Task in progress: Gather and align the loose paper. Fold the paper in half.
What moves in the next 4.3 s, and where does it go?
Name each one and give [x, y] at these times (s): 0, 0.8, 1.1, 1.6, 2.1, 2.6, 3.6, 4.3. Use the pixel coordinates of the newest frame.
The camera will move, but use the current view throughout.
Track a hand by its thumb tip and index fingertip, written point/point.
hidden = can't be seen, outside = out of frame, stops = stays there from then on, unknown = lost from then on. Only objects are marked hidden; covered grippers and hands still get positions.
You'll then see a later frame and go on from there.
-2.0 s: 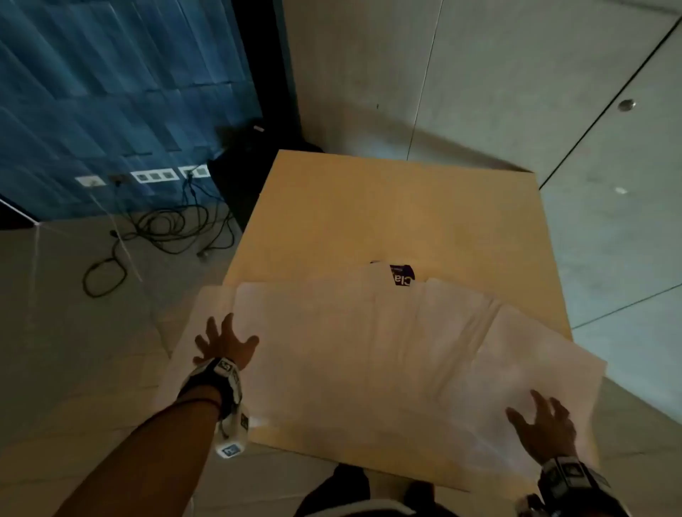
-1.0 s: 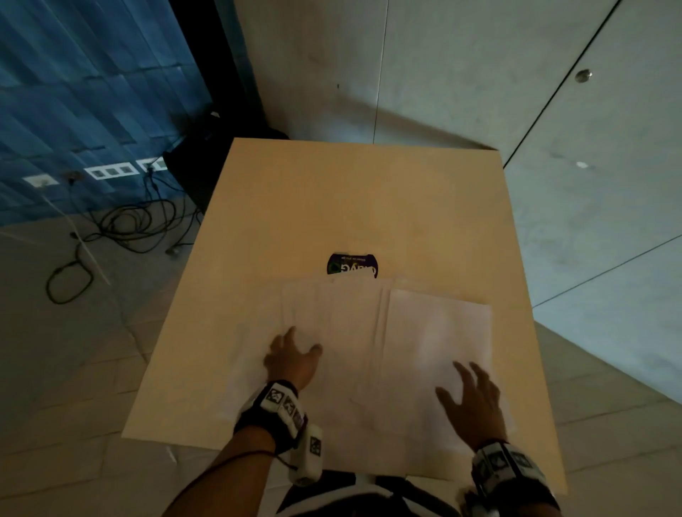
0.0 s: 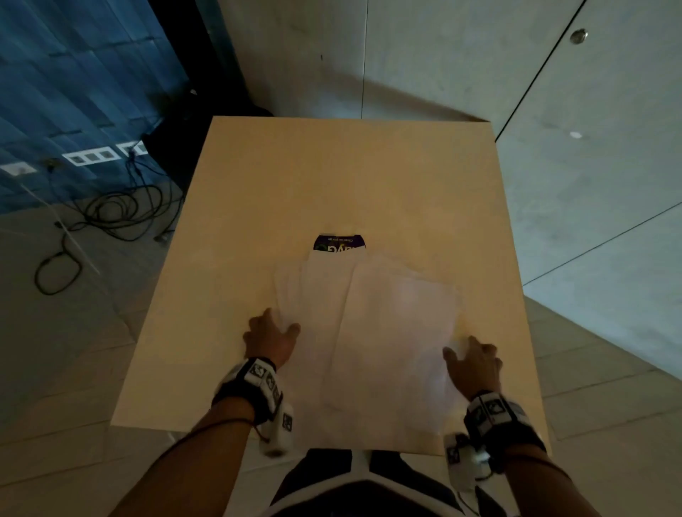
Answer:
stack of white paper sheets: [365, 346] [376, 347] [376, 348] [379, 347] [378, 344] stops
left hand: [298, 323]/[268, 311] [323, 311]/[309, 298] [319, 350]/[299, 332] [337, 378]/[317, 360] [322, 318]/[303, 306] [333, 313]/[323, 305] [340, 358]/[328, 348] [341, 356]/[323, 340]
right hand: [446, 349]/[471, 341] [422, 331]/[440, 327] [429, 359]/[449, 351] [422, 380]/[435, 374] [422, 325]/[437, 326] [414, 316]/[429, 320] [400, 341]/[433, 342] [391, 347]/[398, 332]

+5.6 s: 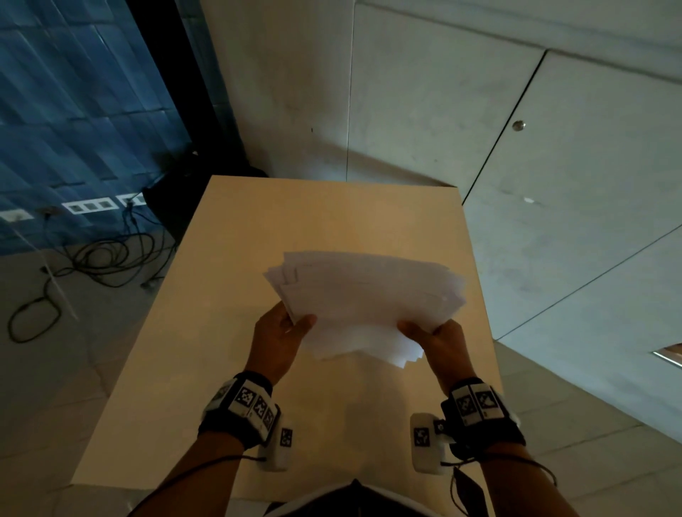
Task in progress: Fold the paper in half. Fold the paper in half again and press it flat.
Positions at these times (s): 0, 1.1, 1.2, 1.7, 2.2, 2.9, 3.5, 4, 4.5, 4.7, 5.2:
stack of white paper sheets: [364, 307] [361, 308] [363, 311] [363, 310] [370, 312] [366, 321] [368, 321] [367, 320] [373, 318] [377, 315] [373, 322]
left hand: [312, 317]/[307, 297] [312, 310]/[303, 286] [312, 310]/[307, 288] [321, 305]/[309, 278] [320, 289]/[316, 276] [300, 279]/[318, 287] [298, 283]/[322, 292] [322, 322]/[312, 297] [347, 289]/[349, 287] [365, 283]/[368, 276] [294, 297]/[294, 290]
right hand: [401, 325]/[408, 310] [400, 321]/[416, 291] [405, 320]/[412, 295] [408, 320]/[419, 290] [432, 299]/[425, 286] [437, 280]/[425, 289] [446, 289]/[423, 293] [444, 285]/[424, 291] [377, 296]/[391, 240] [406, 287]/[407, 283] [436, 306]/[437, 300]

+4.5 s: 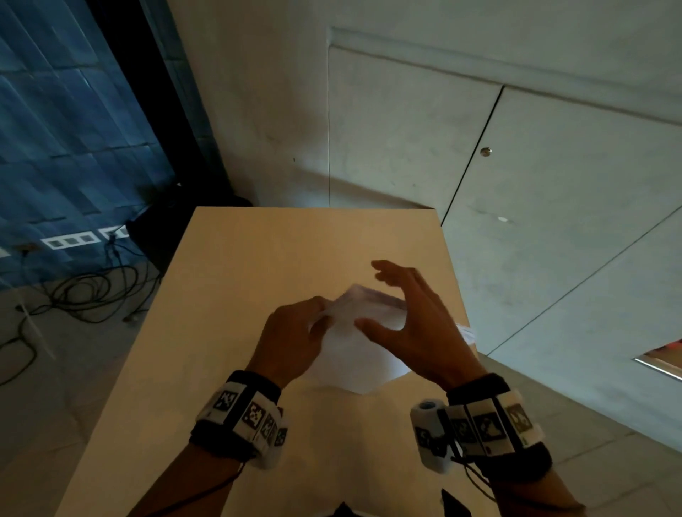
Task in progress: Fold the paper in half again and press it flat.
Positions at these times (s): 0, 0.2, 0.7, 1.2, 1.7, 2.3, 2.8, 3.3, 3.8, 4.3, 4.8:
stack of white paper sheets: [357, 343] [360, 341] [358, 347] [350, 350] [347, 352] [347, 355] [350, 356] [356, 348] [369, 340] [349, 333] [342, 343]
left hand: [330, 316]/[332, 313] [347, 310]/[350, 302] [279, 327]/[279, 319] [284, 336]/[286, 323] [277, 337]/[278, 323] [267, 317]/[271, 313] [291, 347]/[283, 330] [331, 305]/[335, 300] [312, 308]/[306, 295] [296, 313]/[295, 294] [295, 339]/[293, 320]
right hand: [358, 322]/[370, 267] [387, 311]/[387, 307] [418, 328]/[419, 322] [408, 345]/[408, 337] [407, 347]/[406, 337] [423, 325]/[408, 347] [424, 327]/[413, 350] [361, 333]/[366, 304] [410, 317]/[405, 305] [399, 323]/[396, 310] [386, 343]/[385, 334]

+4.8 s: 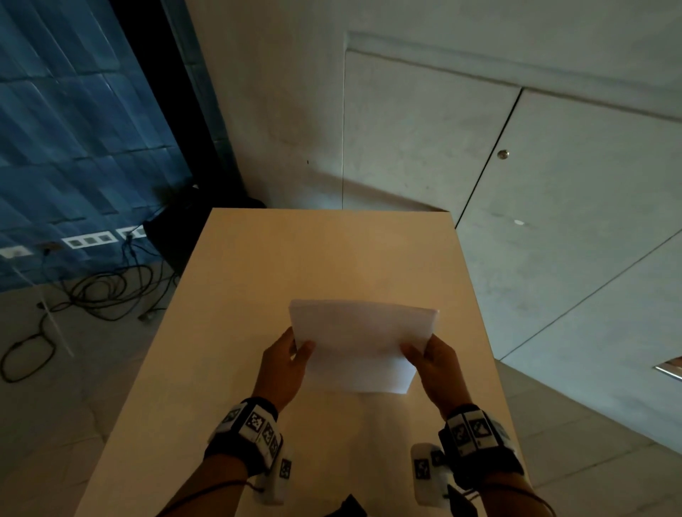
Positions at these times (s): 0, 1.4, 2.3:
stack of white paper sheets: [359, 345] [322, 346] [322, 348]
left hand: [313, 340]/[310, 321] [290, 325]/[280, 325] [292, 349]/[275, 334]
right hand: [404, 346]/[403, 337] [353, 325]/[367, 321] [355, 348]/[370, 344]

